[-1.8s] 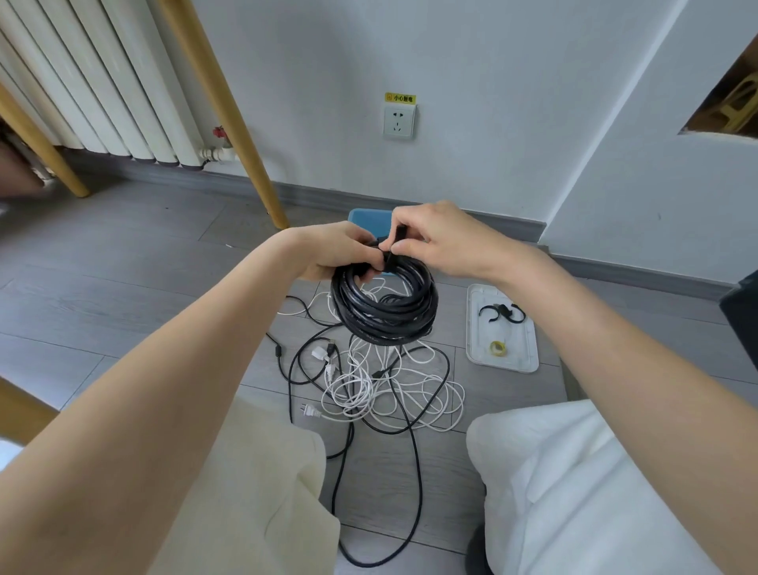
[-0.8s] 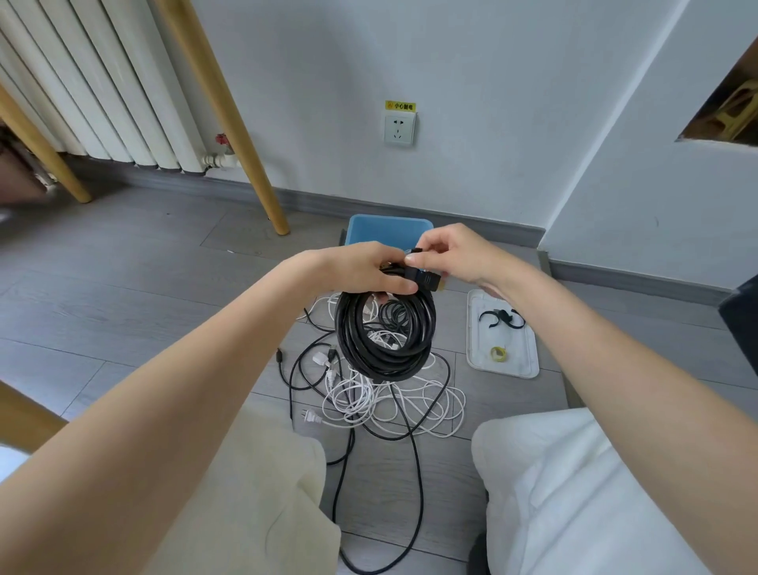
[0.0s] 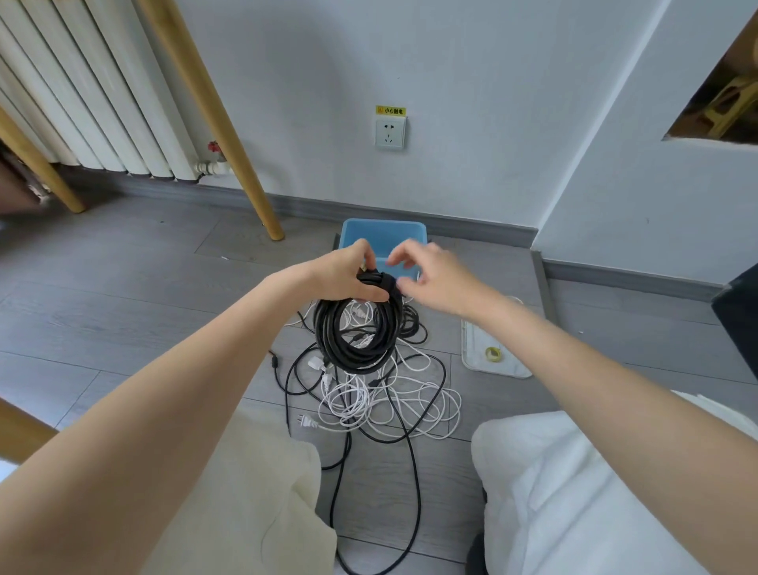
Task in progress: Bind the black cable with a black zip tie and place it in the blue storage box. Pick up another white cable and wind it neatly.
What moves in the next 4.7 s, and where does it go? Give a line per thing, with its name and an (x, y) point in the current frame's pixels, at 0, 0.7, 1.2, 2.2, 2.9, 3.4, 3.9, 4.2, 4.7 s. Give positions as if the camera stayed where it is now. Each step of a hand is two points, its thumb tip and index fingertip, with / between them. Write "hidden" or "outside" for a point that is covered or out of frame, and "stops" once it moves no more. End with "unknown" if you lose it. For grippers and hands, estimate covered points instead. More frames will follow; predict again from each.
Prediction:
thick coiled black cable: (359, 325) (396, 201) (370, 227) (379, 234) stops
white extension cable: (351, 398) (351, 398) (351, 398) (351, 366) (295, 216) (273, 187) (355, 254) (354, 258) (415, 233)
long loose black cable: (397, 435) (397, 435) (397, 435) (397, 435) (347, 357) (361, 396) stops
left hand: (387, 294)/(371, 266) (361, 224)/(361, 226) (363, 265)/(361, 253) (351, 316)/(358, 315) (291, 68)/(292, 89) (286, 46)/(293, 113) (382, 211)/(378, 246) (384, 190)/(394, 227) (425, 205)/(412, 243)
right hand: (397, 279)/(390, 264) (409, 237)/(425, 239) (389, 244)/(395, 244) (368, 325)/(364, 337) outside (379, 161)/(385, 193) (383, 209)/(370, 225) (393, 183)/(391, 183) (502, 162)/(486, 164)

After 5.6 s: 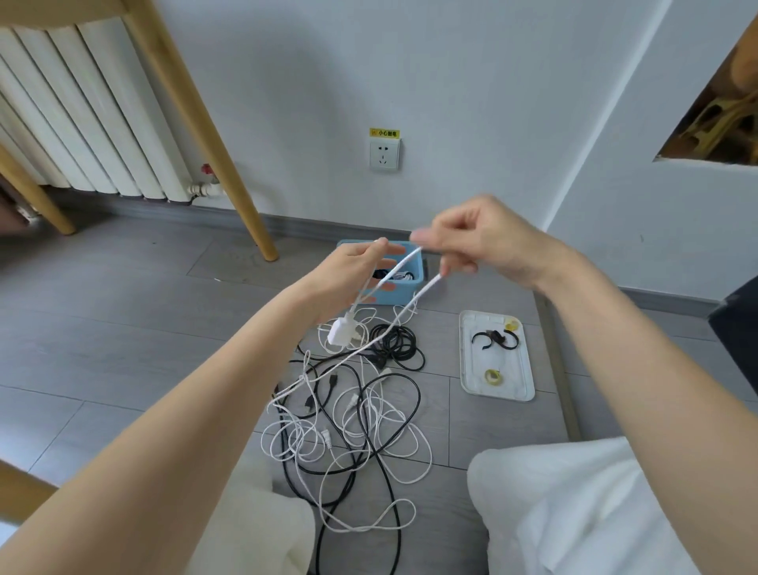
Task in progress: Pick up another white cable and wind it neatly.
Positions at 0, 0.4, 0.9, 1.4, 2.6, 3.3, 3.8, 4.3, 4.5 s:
white extension cable: (393, 290) (404, 272) (376, 281) (357, 308) (361, 265) (389, 261) (348, 285) (398, 272) (398, 261)
left hand: (387, 238)/(411, 251) (416, 263)/(434, 282) (380, 179)/(423, 167) (353, 237)/(361, 238) (270, 192)/(278, 200) (400, 178)/(453, 183) (278, 170)/(305, 173) (402, 250)/(425, 280) (409, 207)/(452, 251)
right hand: (404, 237)/(445, 262) (489, 143)/(481, 125) (389, 284)/(387, 292) (398, 210)/(447, 241) (408, 239)/(455, 270) (419, 214)/(426, 257) (374, 337)/(388, 344) (411, 236)/(431, 258) (418, 228)/(434, 269)

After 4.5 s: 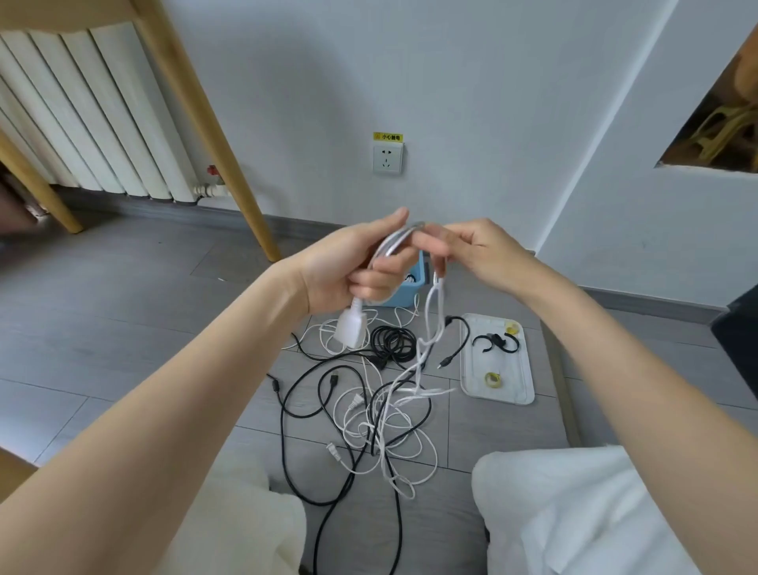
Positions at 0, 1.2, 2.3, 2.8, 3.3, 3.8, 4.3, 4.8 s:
white extension cable: (397, 261) (353, 269) (364, 267) (336, 247) (361, 265) (342, 259) (322, 283) (357, 256)
left hand: (408, 209)/(449, 251) (355, 184)/(354, 207) (383, 192)/(432, 208) (325, 142)/(347, 147) (365, 236)/(346, 269) (338, 237)/(331, 267) (346, 193)/(340, 235) (381, 202)/(429, 243)
right hand: (418, 229)/(432, 270) (387, 256)/(381, 270) (370, 292)/(373, 310) (347, 280)/(360, 288) (387, 272)/(391, 273) (401, 164)/(392, 161) (348, 313)/(338, 307) (375, 242)/(371, 262)

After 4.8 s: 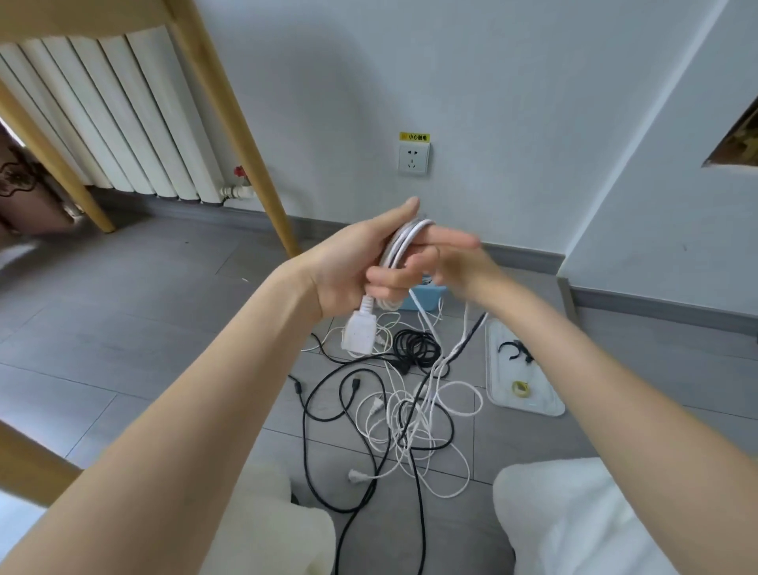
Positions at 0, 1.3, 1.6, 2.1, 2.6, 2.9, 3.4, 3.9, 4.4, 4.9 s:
white extension cable: (394, 261) (438, 261) (394, 224) (382, 255) (421, 309) (379, 219) (408, 242) (411, 247) (410, 279) (417, 294)
left hand: (424, 206)/(477, 249) (472, 208)/(529, 252) (361, 141)/(416, 128) (368, 195)/(391, 213) (496, 254)/(487, 292) (337, 130)/(370, 126) (446, 206)/(447, 250) (428, 219)/(392, 248) (446, 239)/(418, 286) (474, 249)/(443, 300)
right hand: (411, 246)/(407, 267) (472, 184)/(486, 245) (419, 299)/(425, 311) (444, 230)/(462, 257) (455, 243)/(460, 276) (426, 295)/(435, 302) (429, 264)/(436, 270) (537, 190)/(575, 208) (435, 241)/(418, 264) (488, 192)/(507, 212)

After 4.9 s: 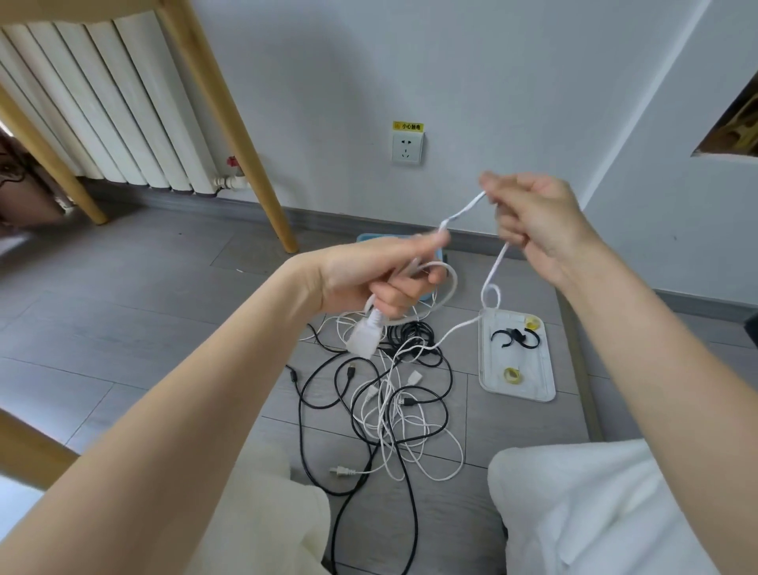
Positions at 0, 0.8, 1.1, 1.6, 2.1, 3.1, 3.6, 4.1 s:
white extension cable: (405, 279) (314, 205) (414, 278) (388, 209) (424, 259) (402, 267) (386, 257) (346, 247)
left hand: (459, 233)/(430, 283) (317, 149)/(299, 140) (444, 219)/(459, 256) (410, 150)/(394, 137) (478, 277)/(503, 279) (474, 287)/(468, 276) (423, 274)/(442, 294) (384, 254)/(389, 265)
right hand: (475, 178)/(493, 198) (406, 271)/(436, 298) (485, 170)/(522, 208) (421, 283)/(450, 313) (453, 245)/(483, 256) (458, 265)/(482, 269) (482, 94)/(478, 146) (424, 161)/(407, 196)

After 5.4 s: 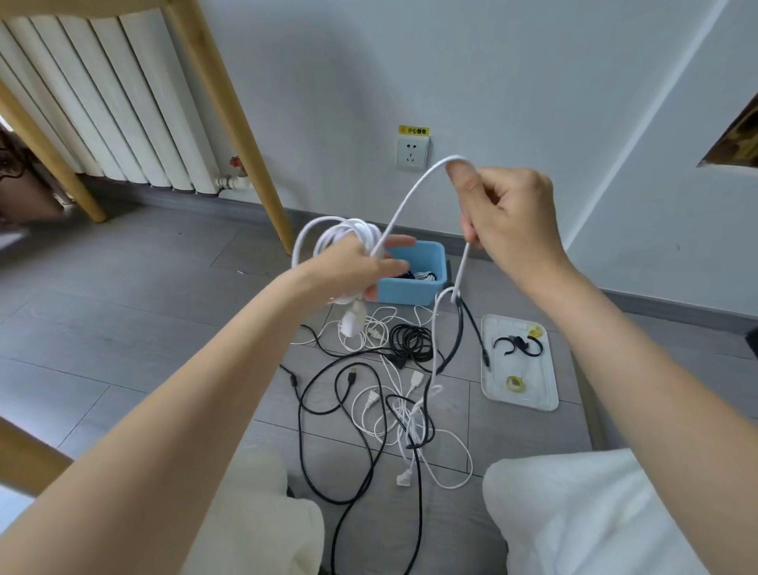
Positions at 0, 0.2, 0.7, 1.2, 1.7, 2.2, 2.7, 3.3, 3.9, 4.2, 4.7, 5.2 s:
white extension cable: (349, 249) (402, 270) (373, 278) (359, 255) (372, 248) (352, 255) (359, 271) (406, 254) (369, 249) (427, 288) (417, 261) (428, 221)
long loose black cable: (397, 427) (397, 427) (407, 424) (395, 417) (390, 408) (412, 394) (414, 386) (391, 447) stops
left hand: (405, 262)/(417, 244) (472, 288)/(478, 294) (402, 287)/(417, 311) (398, 282)/(386, 285) (422, 250)/(423, 269) (398, 268)/(403, 287) (411, 310)/(407, 324) (466, 210)/(518, 225) (422, 188)/(419, 209) (490, 328)/(523, 329) (460, 250)/(461, 258) (427, 171)/(426, 194)
right hand: (449, 156)/(474, 224) (468, 142)/(483, 210) (475, 160)/(507, 214) (493, 142)/(529, 198) (411, 269)/(405, 220) (486, 175)/(485, 180) (508, 152)/(498, 183) (467, 235)/(473, 271) (447, 249)/(471, 266) (442, 254)/(416, 219) (419, 247)/(422, 251) (447, 207)/(440, 228)

